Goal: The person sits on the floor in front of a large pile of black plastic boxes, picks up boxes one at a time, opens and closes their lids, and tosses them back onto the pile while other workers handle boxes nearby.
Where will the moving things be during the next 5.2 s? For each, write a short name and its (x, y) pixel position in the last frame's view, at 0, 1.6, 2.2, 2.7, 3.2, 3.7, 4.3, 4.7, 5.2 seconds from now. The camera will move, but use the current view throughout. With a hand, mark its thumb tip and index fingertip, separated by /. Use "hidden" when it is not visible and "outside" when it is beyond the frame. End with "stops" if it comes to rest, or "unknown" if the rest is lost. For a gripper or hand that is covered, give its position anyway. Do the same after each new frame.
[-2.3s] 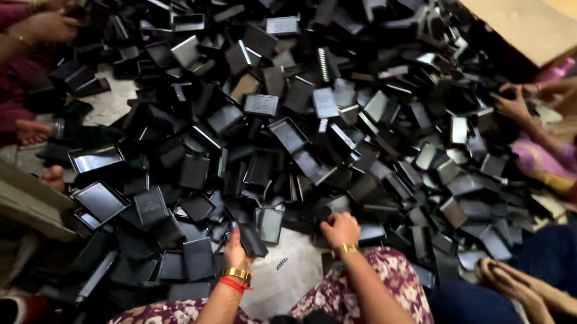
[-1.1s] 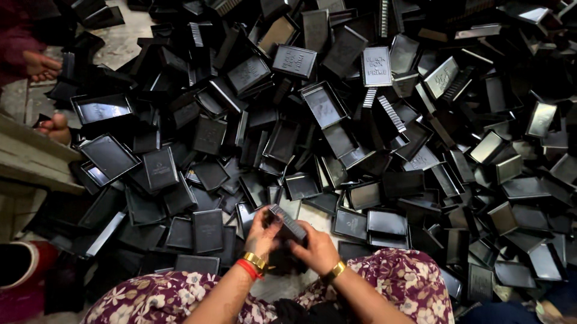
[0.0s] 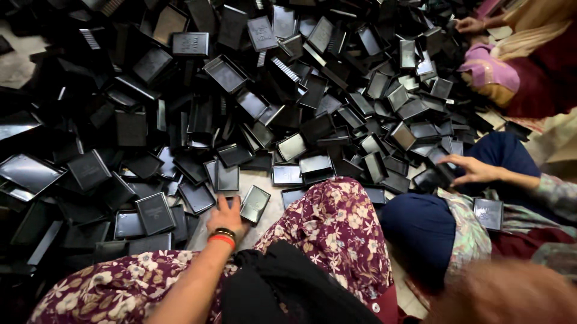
shallow black plastic box half: (255, 204) (240, 220) hidden hidden hidden (225, 235) stops
black plastic box lid: (227, 176) (227, 176) (227, 176) (227, 176) (227, 176) (211, 176) (198, 193) (225, 181) (227, 183)
black plastic box base: hidden hidden hidden hidden hidden (215, 149) (215, 159) (226, 169) (225, 178)
left hand: (248, 223)/(236, 193) (229, 225)/(240, 202) unknown
right hand: (484, 198)/(458, 175) (269, 157)/(265, 153) unknown

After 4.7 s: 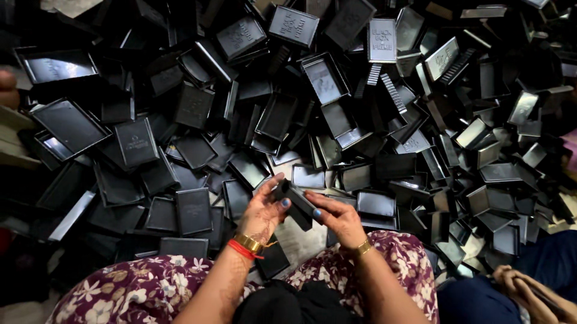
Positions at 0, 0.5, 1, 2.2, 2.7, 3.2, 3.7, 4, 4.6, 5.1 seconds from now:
black plastic box lid: (290, 207) (287, 204) (299, 253) (299, 253) (299, 253) hidden hidden hidden hidden hidden
black plastic box base: (300, 200) (289, 201) (299, 255) (299, 255) (299, 255) hidden hidden hidden hidden hidden
black plastic box lid: (236, 199) (236, 199) (236, 199) (257, 192) (251, 177) (263, 177) (258, 180) (255, 183) (299, 228) (285, 207)
ribbed black plastic box base: hidden hidden hidden hidden hidden hidden hidden (371, 176) (313, 216) (295, 206)
left hand: (287, 203)/(281, 175) (267, 186)/(265, 186) (268, 212)/(269, 210) (259, 191)/(257, 179) (261, 173)/(240, 164) (280, 170)/(249, 157) (278, 170)/(248, 156) (275, 174)/(241, 157) (295, 219)/(307, 193) (282, 201)/(273, 180)
right hand: (317, 213)/(310, 197) (299, 211)/(296, 191) (294, 212)/(295, 204) (323, 212)/(329, 193) (300, 217)/(305, 198) (285, 94)/(317, 47) (302, 135)/(309, 93) (353, 168)/(376, 156) (306, 208)/(314, 184) (290, 226)/(295, 188)

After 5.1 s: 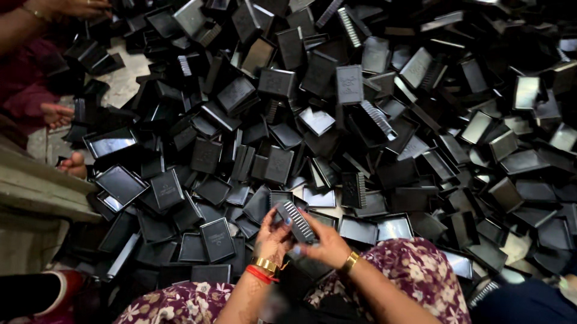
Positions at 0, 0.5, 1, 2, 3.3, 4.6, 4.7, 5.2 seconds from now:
black plastic box lid: (291, 225) (297, 227) (295, 227) (319, 263) hidden hidden hidden hidden
ribbed black plastic box base: (298, 222) (302, 224) (295, 229) (319, 264) hidden hidden hidden hidden
black plastic box lid: hidden hidden hidden (293, 211) (295, 219) (292, 236) (291, 232) (286, 227)
ribbed black plastic box base: hidden hidden hidden (330, 210) (311, 205) (294, 234) (293, 231) (288, 226)
left hand: (290, 221)/(282, 203) (298, 224)/(286, 212) (285, 206)/(275, 214) (289, 220)/(273, 197) (297, 221)/(286, 203) (278, 202)/(281, 217) (278, 201)/(282, 215) (257, 196)/(269, 214)
right hand: (298, 243)/(299, 207) (308, 249)/(305, 212) (303, 223)/(300, 212) (313, 206)/(329, 184) (311, 211)/(309, 194) (300, 255)/(294, 229) (298, 251)/(293, 228) (300, 237)/(298, 216)

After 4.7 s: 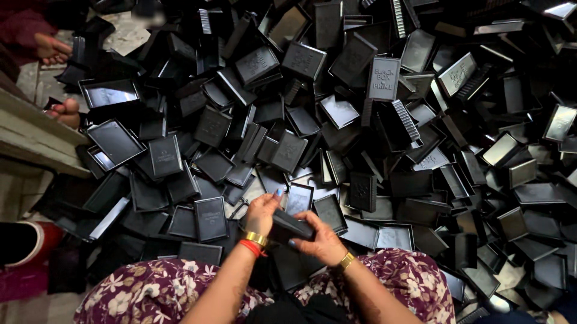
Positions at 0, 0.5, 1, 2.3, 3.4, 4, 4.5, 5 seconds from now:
black plastic box lid: (291, 227) (287, 221) (289, 279) (290, 280) (290, 280) hidden hidden hidden
ribbed black plastic box base: (293, 225) (288, 219) (289, 280) (292, 283) (292, 283) hidden hidden hidden
black plastic box lid: hidden hidden (268, 202) (287, 213) hidden hidden hidden hidden
black plastic box lid: hidden hidden hidden hidden (267, 228) (292, 201) (281, 201) (299, 219)
ribbed black plastic box base: hidden hidden hidden hidden (323, 211) (306, 210) (291, 203) (302, 215)
left hand: (282, 190)/(282, 204) (260, 180)/(268, 201) (277, 211)/(260, 186) (279, 201)/(281, 195) (272, 216)/(275, 202) (295, 200)/(296, 180) (283, 200)/(274, 188) (282, 199)/(284, 197)
right hand: (293, 245)/(292, 220) (297, 231)/(299, 209) (300, 257)/(300, 243) (304, 220)/(311, 193) (328, 215)/(339, 202) (293, 219)/(308, 200) (294, 221)/(300, 191) (304, 234)/(298, 206)

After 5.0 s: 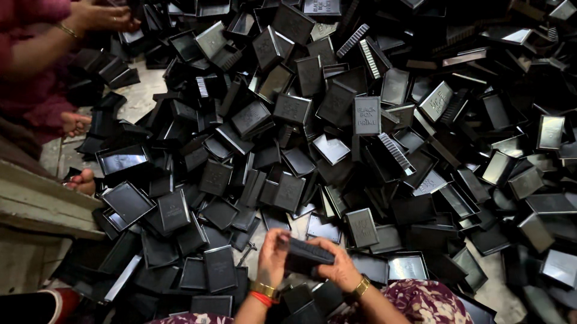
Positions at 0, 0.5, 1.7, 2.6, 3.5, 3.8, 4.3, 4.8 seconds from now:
ribbed black plastic box base: (309, 253) (297, 257) hidden hidden hidden hidden hidden hidden
black plastic box: hidden hidden (304, 250) (286, 255) (302, 322) hidden hidden hidden
black plastic box half: hidden hidden hidden hidden (289, 260) (305, 264) (327, 288) hidden
left hand: (287, 239)/(290, 236) (261, 229)/(277, 242) (289, 243)/(286, 235) (282, 262)/(271, 227) (294, 275)/(279, 238) (295, 257)/(302, 251) (267, 225)/(249, 202) (234, 195)/(230, 188)
right hand: (314, 273)/(304, 244) (303, 267)/(303, 241) (299, 267)/(316, 218) (293, 255)/(284, 235) (311, 316)/(304, 304) (307, 288)/(309, 236) (329, 283)/(341, 280) (336, 241)/(340, 224)

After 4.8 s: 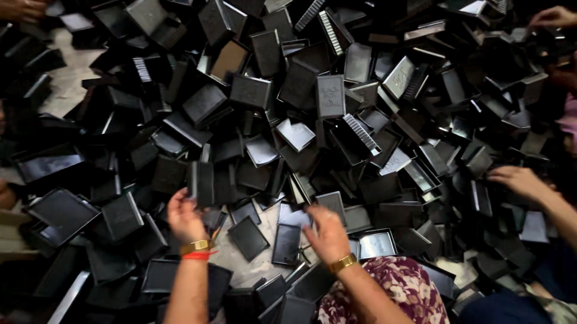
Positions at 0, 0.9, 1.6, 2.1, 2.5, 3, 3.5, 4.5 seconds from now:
black plastic box lid: hidden (211, 201) (238, 212) (264, 217) (270, 228) hidden hidden hidden
ribbed black plastic box base: hidden (278, 235) (264, 247) (274, 214) (273, 225) hidden hidden hidden
black plastic box lid: hidden hidden hidden hidden hidden (250, 249) (227, 202) (277, 218)
ribbed black plastic box base: hidden hidden hidden hidden hidden (296, 220) (268, 214) (287, 215)
left hand: (192, 189)/(188, 182) (209, 202)/(200, 178) (237, 201)/(227, 182) (260, 218)/(254, 192) (262, 209)/(253, 209) (254, 240)/(261, 235) (231, 212)/(219, 209) (273, 224)/(257, 202)
right hand: (306, 226)/(310, 209) (282, 253)/(286, 225) (267, 266)/(267, 229) (279, 225)/(279, 204) (276, 244)/(273, 225) (289, 240)/(294, 231) (281, 250)/(282, 210) (291, 218)/(286, 207)

